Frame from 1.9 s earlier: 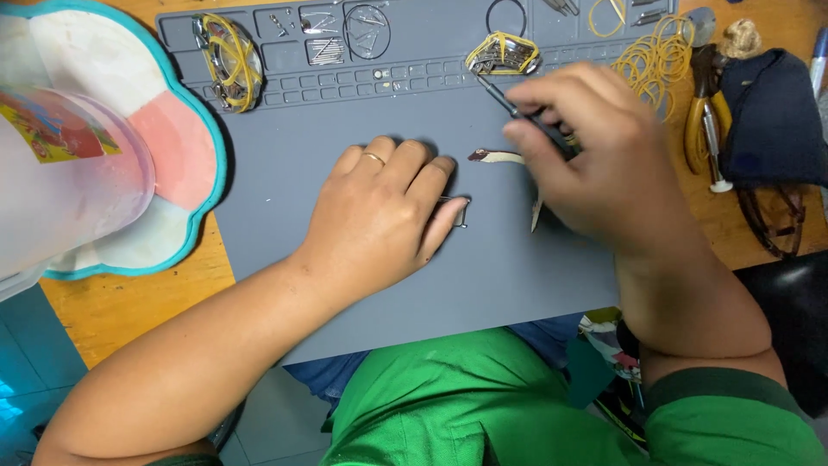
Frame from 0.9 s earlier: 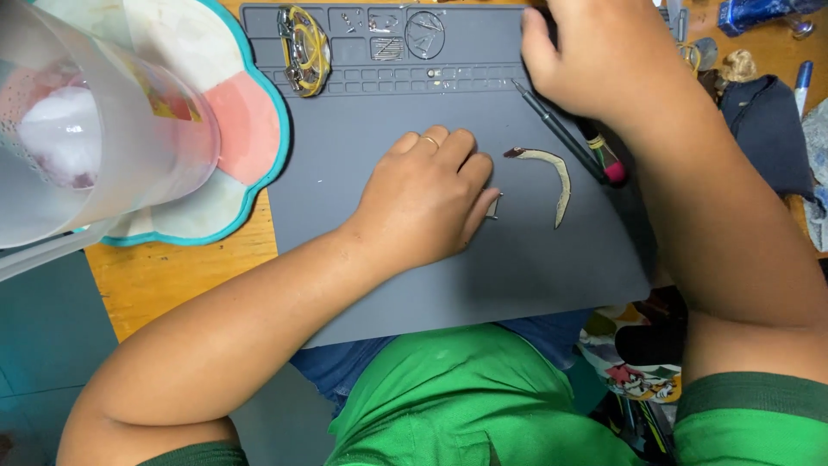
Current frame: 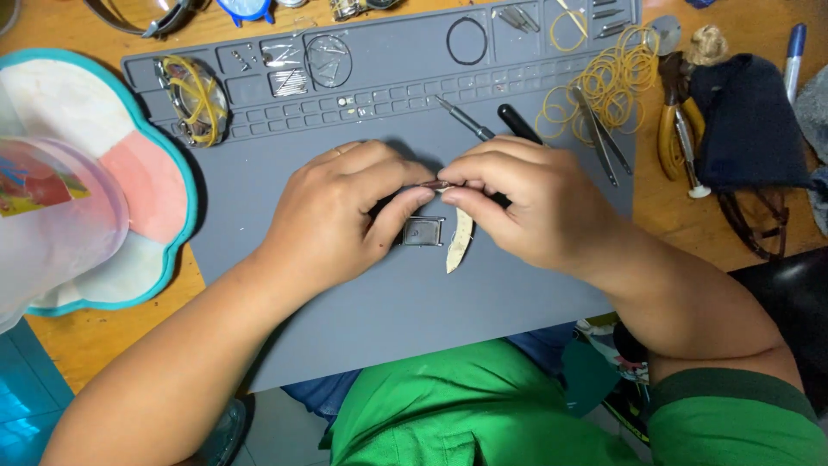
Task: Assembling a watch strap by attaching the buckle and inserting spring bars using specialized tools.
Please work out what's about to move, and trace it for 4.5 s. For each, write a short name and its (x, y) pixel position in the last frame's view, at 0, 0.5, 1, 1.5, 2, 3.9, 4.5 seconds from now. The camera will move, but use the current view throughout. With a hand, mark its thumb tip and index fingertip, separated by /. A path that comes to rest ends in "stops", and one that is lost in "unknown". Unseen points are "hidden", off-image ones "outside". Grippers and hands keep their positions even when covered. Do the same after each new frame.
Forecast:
long pointed leather strap: (463, 217) (467, 206) (462, 211) (452, 210) (447, 209) (457, 217) (448, 222)
metal tweezers: (599, 135) (592, 118) (599, 106) (509, 149) (506, 145) (492, 12) (486, 14)
left hand: (426, 189)/(433, 178) (424, 185)/(428, 180) (421, 187)/(429, 181) (413, 187)/(417, 186) (411, 186)/(415, 189) (417, 193)/(419, 192) (409, 196)/(412, 195)
right hand: (447, 194)/(448, 180) (613, 149)/(631, 137) (581, 125)/(587, 85) (489, 153)/(489, 143) (488, 152)/(495, 142) outside/(555, 23) (491, 13)/(487, 19)

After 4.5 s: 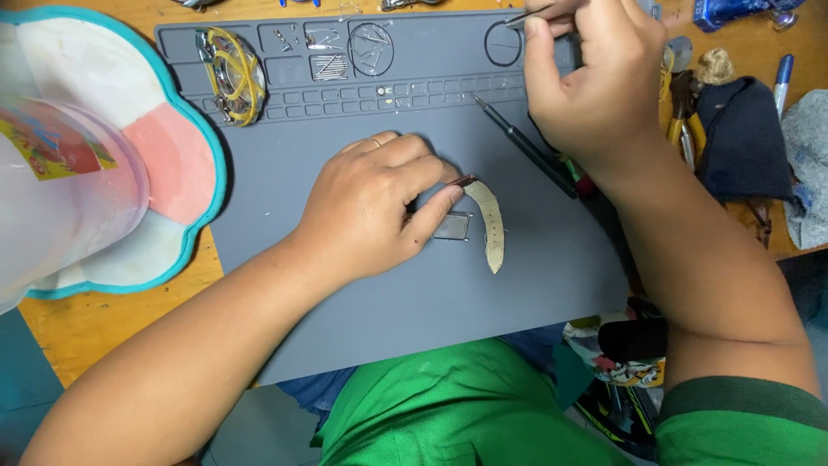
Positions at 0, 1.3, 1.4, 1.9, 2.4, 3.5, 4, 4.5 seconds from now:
long pointed leather strap: (490, 214) (492, 215) (493, 215) (500, 216) (502, 214) (382, 146) (418, 146) (418, 146)
metal tweezers: (543, 13) outside (574, 17) (531, 20) (582, 45) (461, 149) (546, 188) (495, 263)
left hand: (453, 186)/(453, 186) (455, 188)/(456, 184) (456, 188)/(453, 184) (459, 188)/(460, 184) (461, 188)/(465, 179) (318, 152)/(307, 177) (441, 226)/(390, 223) (410, 252)/(415, 248)
right hand: (545, 13)/(541, 19) outside (564, 22)/(557, 16) outside/(550, 8) (613, 4)/(593, 41) (442, 155)/(427, 137) (530, 199)/(514, 174) (464, 277)/(458, 228)

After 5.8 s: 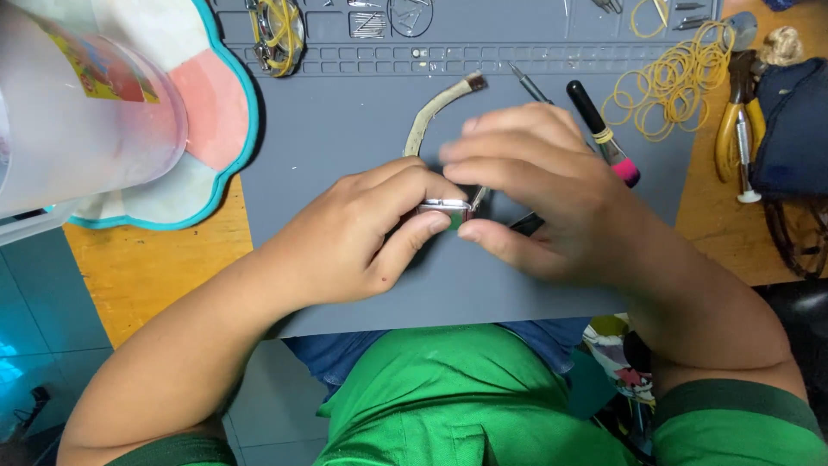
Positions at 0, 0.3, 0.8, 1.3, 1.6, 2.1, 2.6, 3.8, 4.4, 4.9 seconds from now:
rectangular watch case: (446, 210) (445, 209) (443, 194) (442, 201) (443, 202) (440, 192) (436, 182) (449, 202) (446, 210) (446, 211)
short leather strap with buckle: (483, 198) (504, 213) (505, 203) (503, 204) (504, 204) (501, 200) stops
left hand: (441, 217)/(453, 208) (438, 216)/(447, 213) (441, 203)/(450, 185) (442, 210)/(454, 188) (440, 211)/(452, 189) (449, 203)/(445, 197) (439, 184)/(440, 202) (458, 204)/(467, 167) (445, 213)/(455, 175) (448, 216)/(461, 177)
right hand: (464, 223)/(449, 174) (470, 229)/(480, 223) (472, 207)/(479, 212) (474, 207)/(486, 215) (472, 208)/(485, 219) (470, 204)/(486, 212) (461, 202)/(477, 210) (467, 203)/(489, 207) (463, 204)/(487, 212) (465, 202)/(482, 211)

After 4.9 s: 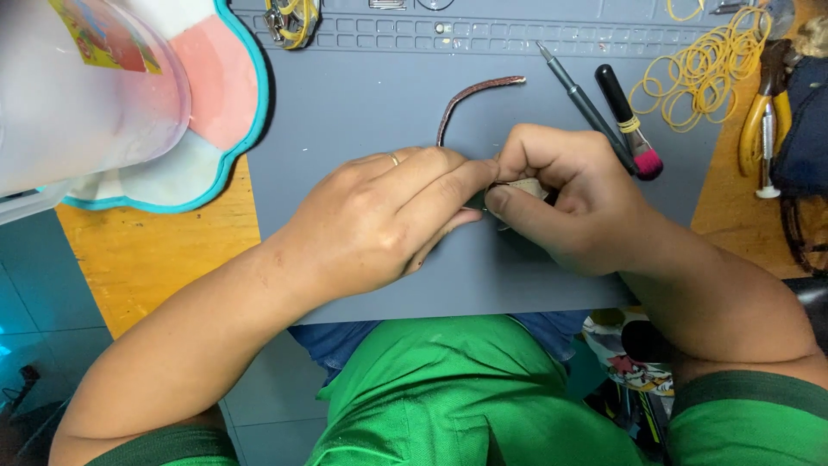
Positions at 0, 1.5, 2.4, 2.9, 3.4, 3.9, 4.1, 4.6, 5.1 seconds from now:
short leather strap with buckle: (524, 189) (528, 187) (565, 121) (575, 125) (589, 129) (671, 87) (791, 31) (775, 30) (731, 39)
thin metal spring bar: hidden hidden hidden hidden (549, 130) (618, 86) (610, 20) outside outside
left hand: (478, 207)/(495, 165) (483, 205)/(486, 165) (480, 227)/(479, 191) (494, 192)/(490, 146) (545, 139)/(554, 147) (590, 106)/(569, 140) (580, 31)/(560, 37) (565, 7)/outside outside/(551, 5)
right hand: (491, 191)/(509, 200) (497, 190)/(511, 203) (545, 118)/(536, 116) (549, 132)/(554, 85) (565, 144)/(587, 98) (651, 55)/outside outside outside outside

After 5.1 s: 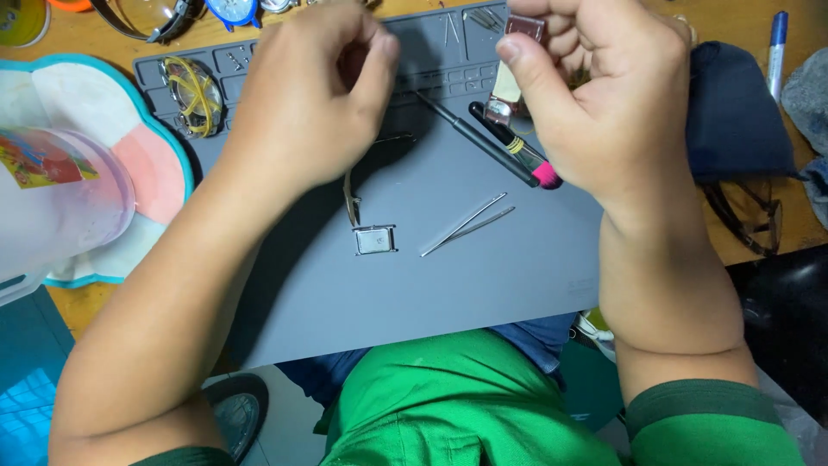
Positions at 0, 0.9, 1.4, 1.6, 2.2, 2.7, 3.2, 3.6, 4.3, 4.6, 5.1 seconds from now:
short leather strap with buckle: (510, 75) (401, 180) (412, 178) (414, 180) (403, 177) (348, 228) (342, 205) (383, 209) (391, 186) (388, 185) (358, 192)
dark blue cloth: (737, 114) (737, 114) (737, 114) (737, 114) (737, 114) (731, 120) outside outside hidden hidden hidden
twine-wrapped knife: (682, 26) (682, 26) (682, 26) (682, 26) (682, 26) (682, 26) (682, 26) (700, 57) (503, 154) (492, 174) (519, 123)
left hand: (383, 43)/(369, 72) (312, 168)/(307, 145) (399, 204)/(371, 171) (402, 203)/(380, 179) (382, 203)/(368, 167) (363, 240)/(356, 204) (351, 219)/(355, 175) (373, 212)/(399, 180) (395, 190)/(384, 178) (393, 187)/(381, 178) (383, 183)/(384, 175)
right hand: (513, 29)/(510, 11) (419, 155)/(432, 155) outside/(712, 34) (751, 21)/(748, 62) (700, 112)/(715, 93) (773, 98)/(761, 63) outside (746, 83)/(730, 55) (443, 176)/(456, 143) (423, 194)/(418, 171) (477, 168)/(485, 130)

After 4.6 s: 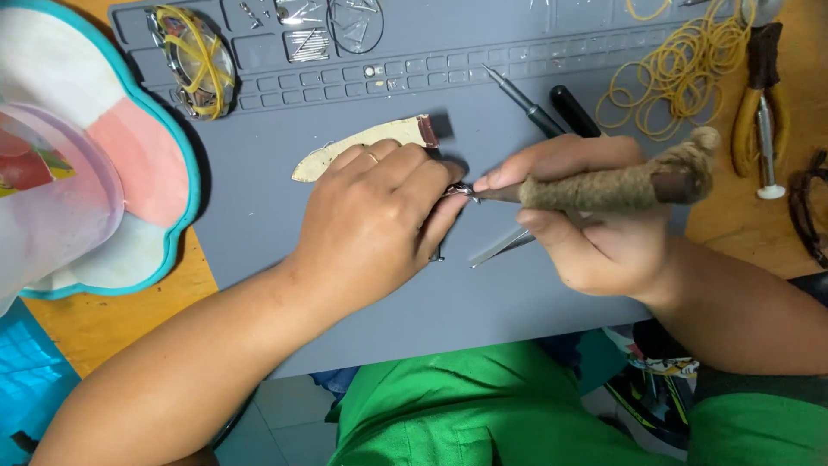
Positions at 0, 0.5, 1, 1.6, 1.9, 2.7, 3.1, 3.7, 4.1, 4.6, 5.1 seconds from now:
short leather strap with buckle: (457, 190) (429, 205) (456, 187) (407, 207) (402, 207) (407, 208) (404, 215) (409, 204) (403, 198) (390, 194) (388, 194)
twine-wrapped knife: (602, 189) (623, 118) (821, 61) outside (824, 68) stops
left hand: (463, 194)/(447, 181) (464, 195)/(464, 185) (447, 200)/(472, 181) (443, 201)/(453, 184) (440, 207)/(442, 201) (442, 208)/(420, 220) (439, 213)/(404, 225) (448, 202)/(442, 215) (447, 197)/(451, 200) (437, 196)/(444, 206) (436, 193)/(443, 205)
right hand: (515, 212)/(503, 179) (566, 172)/(580, 125) (807, 107)/outside (820, 91)/outside (460, 180)/(439, 166) (460, 184)/(461, 184) (460, 188)/(457, 187) (472, 179)/(472, 183) (476, 180)/(472, 178) (455, 203)/(455, 164) (460, 195)/(456, 176)

